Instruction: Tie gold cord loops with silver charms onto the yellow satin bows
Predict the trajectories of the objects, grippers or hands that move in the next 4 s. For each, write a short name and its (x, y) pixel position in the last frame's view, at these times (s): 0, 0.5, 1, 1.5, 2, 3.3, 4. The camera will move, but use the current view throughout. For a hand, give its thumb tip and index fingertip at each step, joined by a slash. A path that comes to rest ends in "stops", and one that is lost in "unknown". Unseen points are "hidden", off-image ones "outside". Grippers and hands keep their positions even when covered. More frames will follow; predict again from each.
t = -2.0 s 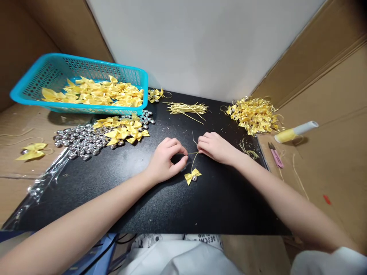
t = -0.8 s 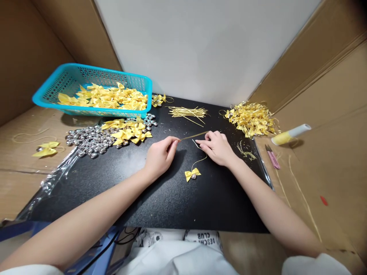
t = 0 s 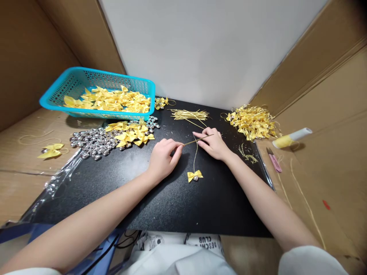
gold cord piece: (191, 142) (194, 149) (193, 150) (194, 151) (194, 153) (167, 165) (164, 171)
pink thread snips: (274, 160) (274, 160) (274, 160) (274, 160) (274, 160) (273, 158) (201, 168)
left hand: (182, 147)/(184, 149) (185, 152)/(186, 152) (187, 157)/(188, 160) (190, 153)/(186, 156) (192, 157)/(187, 158) (192, 158)/(186, 157) (188, 159)/(183, 161)
right hand: (198, 140)/(194, 133) (203, 149)/(204, 153) (201, 153)/(199, 158) (198, 154)/(200, 156) (201, 155)/(203, 156) (270, 159)/(273, 163) (204, 177)/(199, 170)

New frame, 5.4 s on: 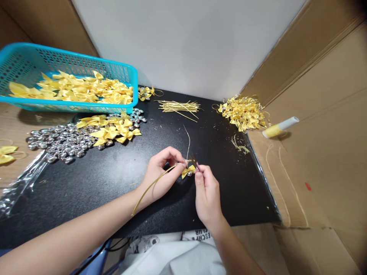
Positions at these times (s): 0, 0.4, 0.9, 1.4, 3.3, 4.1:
gold cord piece: (156, 181) (156, 181) (157, 180) (155, 172) (158, 164) hidden
pink thread snips: (197, 166) (198, 166) (199, 164) hidden hidden (207, 183)
left hand: (186, 163)/(181, 165) (185, 163)/(181, 166) (185, 163)/(181, 165) (187, 161)/(180, 162) (177, 200)/(174, 207) (181, 230)/(178, 245)

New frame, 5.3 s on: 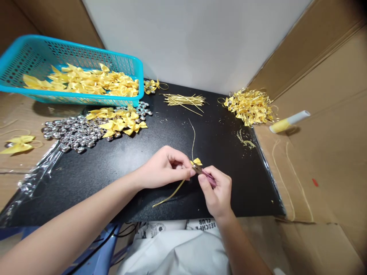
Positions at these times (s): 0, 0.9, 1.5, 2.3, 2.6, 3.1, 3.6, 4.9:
gold cord piece: (175, 192) (171, 190) (169, 190) (171, 188) (182, 179) (184, 171) (182, 147) (202, 149)
pink thread snips: (205, 174) (203, 177) (205, 176) (215, 167) (285, 170) (299, 170) (298, 176) (298, 176)
left hand: (194, 174)/(188, 181) (192, 179)/(183, 183) (193, 178)/(184, 183) (193, 177)/(186, 181) (193, 162)/(192, 168) (187, 152)/(187, 156) (176, 141)/(179, 142) (186, 150)/(186, 151)
right hand: (198, 175)/(198, 182) (197, 176)/(200, 187) (200, 175)/(203, 186) (214, 170)/(213, 174) (277, 167)/(278, 170) (279, 162)/(276, 162) (182, 154)/(180, 158) unknown

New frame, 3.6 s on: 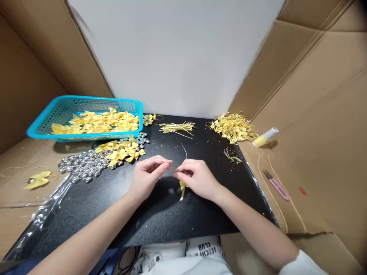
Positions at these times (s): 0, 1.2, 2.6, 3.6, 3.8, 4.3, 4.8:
gold cord piece: (174, 169) (193, 168) (185, 170) (181, 155) (180, 151) (185, 168) (184, 168)
left hand: (168, 164)/(171, 165) (179, 170)/(179, 171) (181, 173)/(181, 175) (179, 165)/(176, 169) (179, 168)/(176, 172) (178, 171)/(178, 175) (180, 170)/(176, 175)

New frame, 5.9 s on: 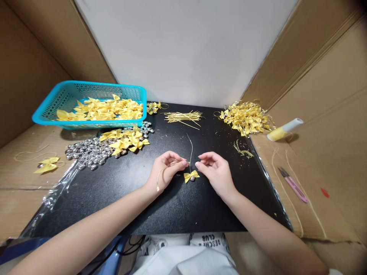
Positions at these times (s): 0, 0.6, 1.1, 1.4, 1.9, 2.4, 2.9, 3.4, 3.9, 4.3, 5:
gold cord piece: (166, 167) (186, 173) (187, 171) (193, 164) (199, 166) (191, 170) (188, 168) stops
left hand: (189, 163)/(180, 162) (183, 167)/(183, 167) (184, 164)/(185, 164) (190, 168)/(189, 162) (198, 173)/(193, 167) (199, 176)/(191, 168) (191, 167)/(179, 158) (189, 164)/(176, 157) (189, 165)/(176, 158) (189, 166)/(177, 159) (191, 166)/(179, 161)
right hand: (195, 164)/(199, 161) (187, 176)/(188, 179) (195, 169)/(191, 173) (198, 164)/(189, 160) (205, 160)/(194, 144) (199, 162)/(191, 145) (194, 165)/(193, 166) (191, 165)/(193, 166) (192, 166)/(192, 167) (191, 166)/(192, 167) (191, 166)/(188, 167)

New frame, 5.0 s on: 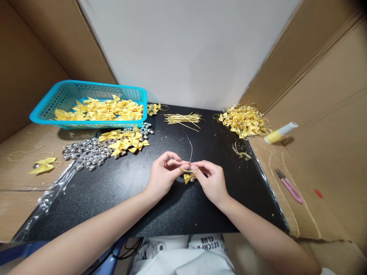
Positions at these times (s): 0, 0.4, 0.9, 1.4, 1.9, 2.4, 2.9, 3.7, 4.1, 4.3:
yellow satin bow with silver charm and cord: (189, 178) (189, 178) (189, 178) (189, 178) (189, 178) (190, 175) (192, 167) stops
gold cord piece: (187, 170) (189, 170) (195, 171) (193, 172) (191, 171) (194, 172) (194, 172) (197, 173) (194, 175) (194, 173)
left hand: (191, 167)/(179, 162) (192, 167)/(179, 164) (193, 171)/(189, 167) (190, 171)/(191, 171) (186, 178)/(185, 174) (190, 178)/(188, 176) (193, 171)/(189, 169) stops
right hand: (191, 167)/(188, 168) (191, 166)/(188, 167) (194, 164)/(192, 168) (193, 167)/(191, 171) (196, 169)/(192, 171) (195, 171)/(191, 173) (197, 165)/(194, 168) stops

